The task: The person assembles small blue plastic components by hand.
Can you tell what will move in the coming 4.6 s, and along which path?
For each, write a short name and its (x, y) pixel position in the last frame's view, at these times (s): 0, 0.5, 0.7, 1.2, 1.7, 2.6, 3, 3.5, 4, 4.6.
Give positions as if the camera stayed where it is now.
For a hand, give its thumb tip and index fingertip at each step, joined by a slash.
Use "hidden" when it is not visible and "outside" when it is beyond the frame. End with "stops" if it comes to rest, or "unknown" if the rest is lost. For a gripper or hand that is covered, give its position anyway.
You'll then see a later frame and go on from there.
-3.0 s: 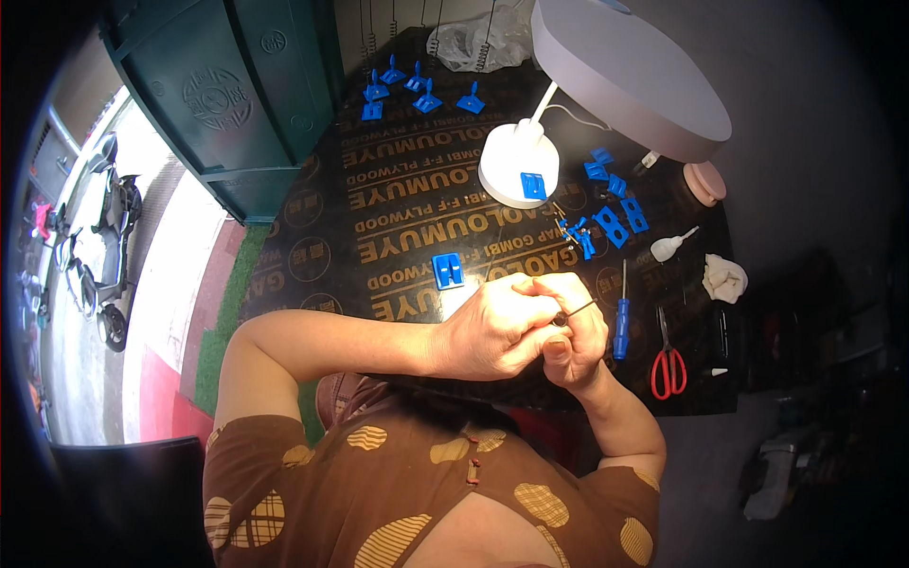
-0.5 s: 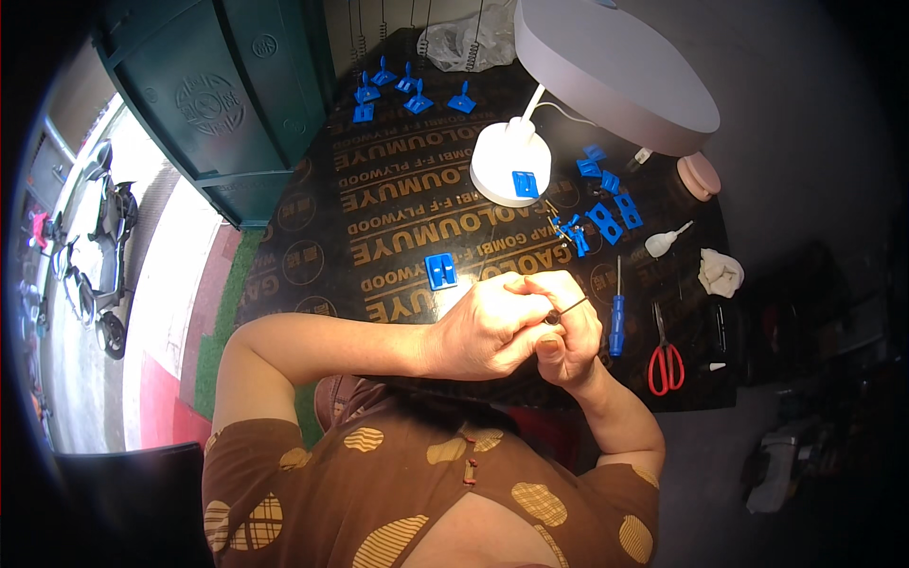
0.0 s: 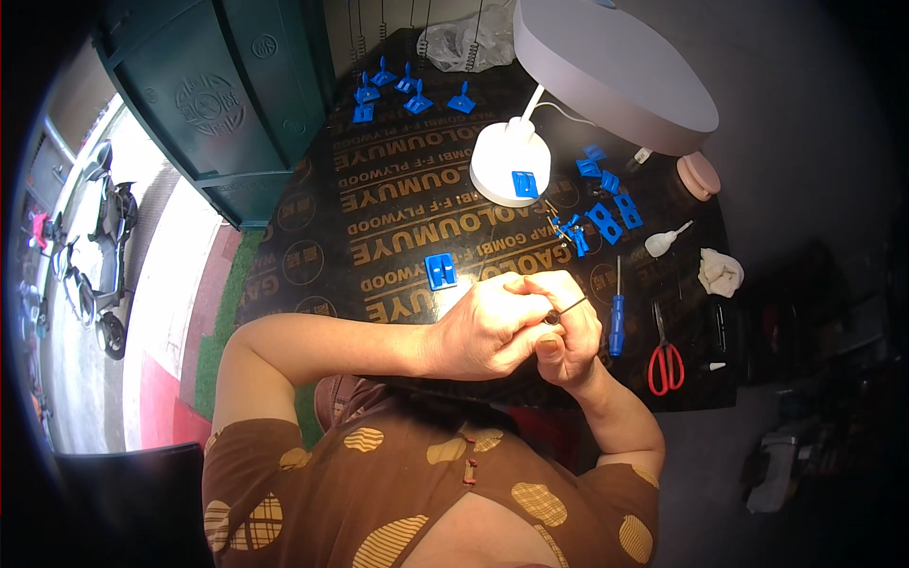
black coiled antenna wire with blue tip: (552, 317) (552, 315) (549, 305) (528, 273) (544, 250) (608, 250) (603, 257) (606, 246) (599, 245) (640, 224)
left hand: (548, 337)/(540, 330) (549, 335)/(541, 329) (548, 323)/(552, 314) (536, 286)/(547, 268) (541, 260)/(548, 233) (512, 298)/(528, 295) (517, 309)/(528, 311) (494, 285)/(514, 280) (492, 258)/(506, 255) (493, 244)/(491, 241)
right hand: (540, 343)/(532, 282) (540, 343)/(536, 277) (571, 340)/(565, 257) (566, 278)/(559, 275) (521, 289)/(519, 288) (631, 239)/(607, 242) (616, 247)/(592, 252) (610, 242)/(585, 248) (602, 242)/(579, 252) (636, 221)/(627, 204)

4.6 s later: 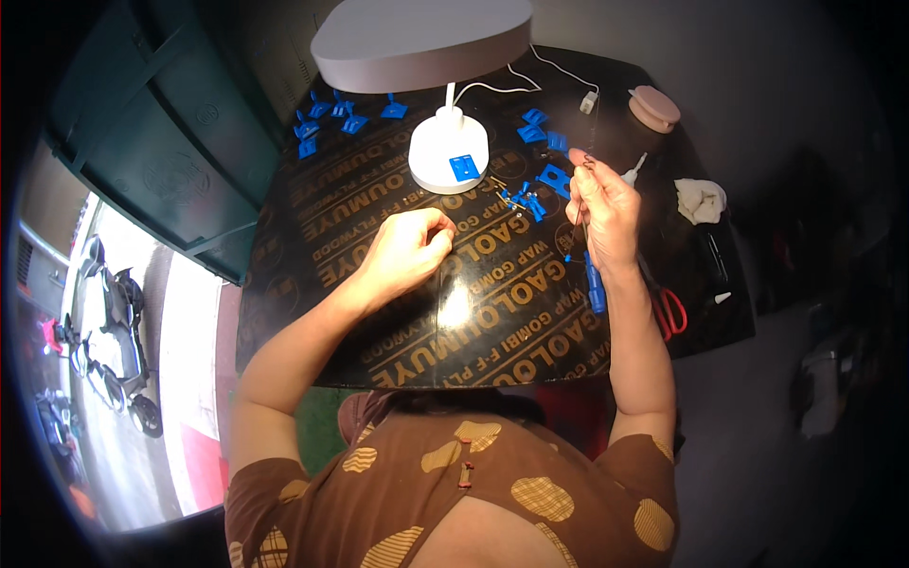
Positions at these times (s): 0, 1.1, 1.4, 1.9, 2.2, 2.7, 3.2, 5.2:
black coiled antenna wire with blue tip: (585, 170) (632, 176) (625, 175) (625, 169) (613, 169) (587, 181) (580, 191) (566, 209)
small blue conical connector: hidden hidden hidden hidden (510, 201) (479, 243) stops
left hand: (446, 233)/(446, 232) (519, 183)/(517, 181) (519, 185)/(518, 184) (531, 195)/(524, 182) (510, 211)/(503, 214) (477, 231)/(489, 231) (467, 234)/(478, 229) (467, 236)/(475, 234)
right hand: (579, 168)/(567, 156) (637, 173)/(629, 151) (639, 172)/(623, 153) (621, 179)/(623, 149) (632, 167)/(611, 157) (613, 174)/(581, 165) (602, 184)/(573, 184) (591, 202)/(566, 197)

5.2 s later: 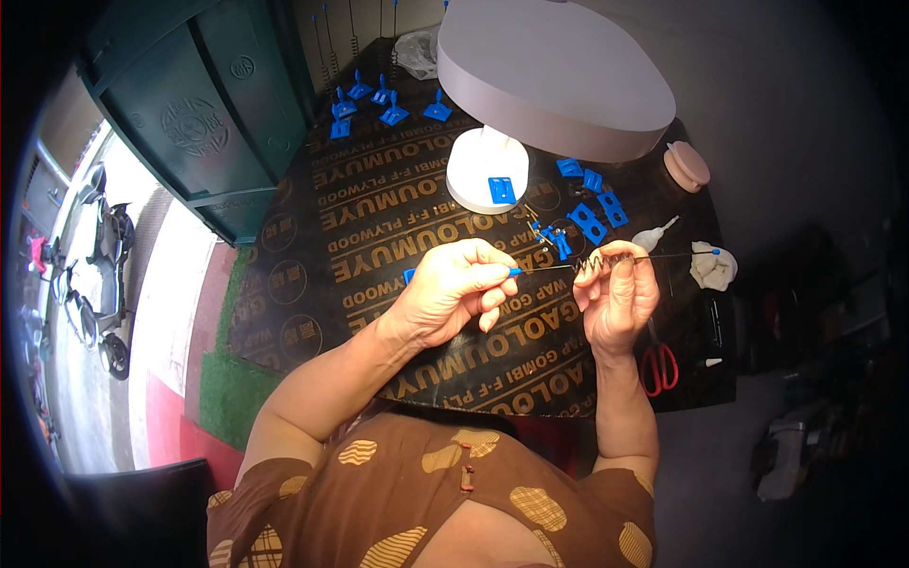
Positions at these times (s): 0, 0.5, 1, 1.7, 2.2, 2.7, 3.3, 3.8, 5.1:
black coiled antenna wire with blue tip: (602, 261) (602, 261) (602, 261) (593, 258) (579, 264) (551, 266) (525, 259) (522, 253) (525, 230)
small blue conical connector: (514, 273) (514, 274) (514, 275) (518, 284) (522, 288) (526, 300) (528, 291) (524, 280) (502, 283)

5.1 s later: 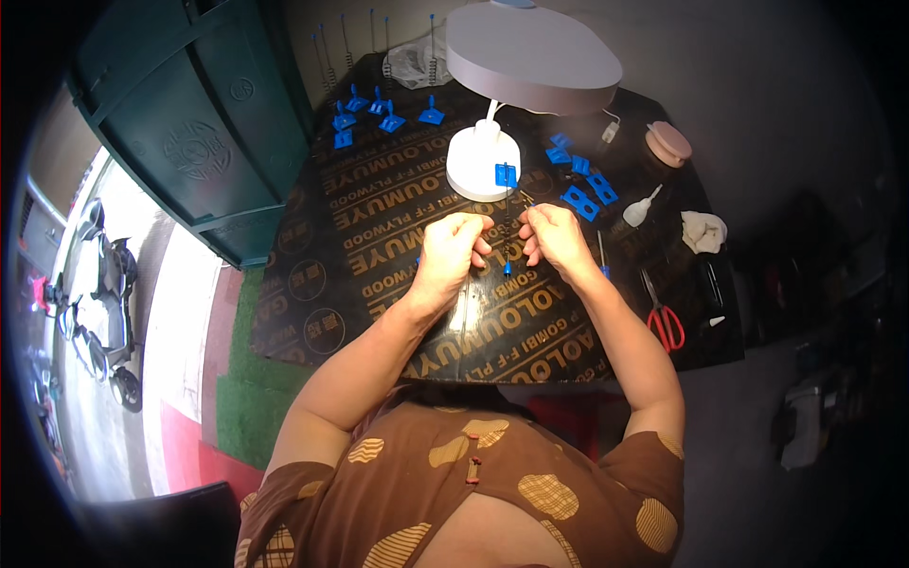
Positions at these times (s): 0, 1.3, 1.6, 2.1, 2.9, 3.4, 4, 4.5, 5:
blue rectangular plastic base plate: (431, 267) (431, 267) (431, 267) (431, 267) (437, 276) (444, 283) stops
left hand: (480, 219)/(490, 227) (392, 293)/(379, 239) (469, 358)/(472, 306) (413, 304)/(407, 274) (438, 288)/(429, 258) (441, 297)/(445, 261) (439, 281)/(429, 278) (434, 282)/(426, 279) (445, 288)/(432, 277)
right hand: (526, 210)/(520, 223) (398, 355)/(386, 279) (469, 289)/(453, 257) (616, 303)/(612, 276) (619, 301)/(607, 282) (509, 313)/(503, 297) (494, 311)/(489, 300) stops

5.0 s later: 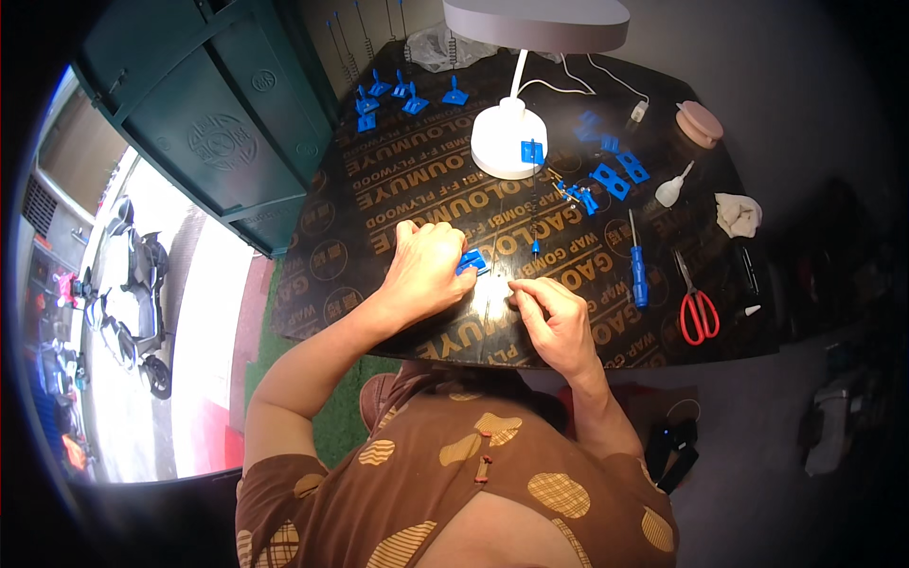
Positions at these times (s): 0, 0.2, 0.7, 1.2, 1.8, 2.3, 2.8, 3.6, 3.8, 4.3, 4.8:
blue rectangular plastic base plate: (472, 264) (471, 263) (470, 249) (454, 242) (448, 252) (459, 260) (460, 261) hidden hidden hidden hidden
left hand: (469, 268)/(456, 257) (466, 265)/(453, 255) (445, 239)/(465, 247) (431, 232)/(462, 241) (445, 260)/(434, 247) (455, 270)/(447, 250) (440, 274)/(428, 244) (489, 219)/(495, 224) (505, 220)/(516, 224) (486, 242)/(524, 221) (490, 270)/(531, 241)
right hand: (523, 293)/(515, 285) (523, 294)/(516, 285) (524, 295)/(517, 287) (534, 302)/(525, 294) (607, 294)/(601, 286) (669, 287)/(665, 278) (670, 269)/(670, 258) (609, 232)/(605, 229) (555, 218)/(549, 206) (541, 229)/(536, 215) (533, 251)/(536, 231)

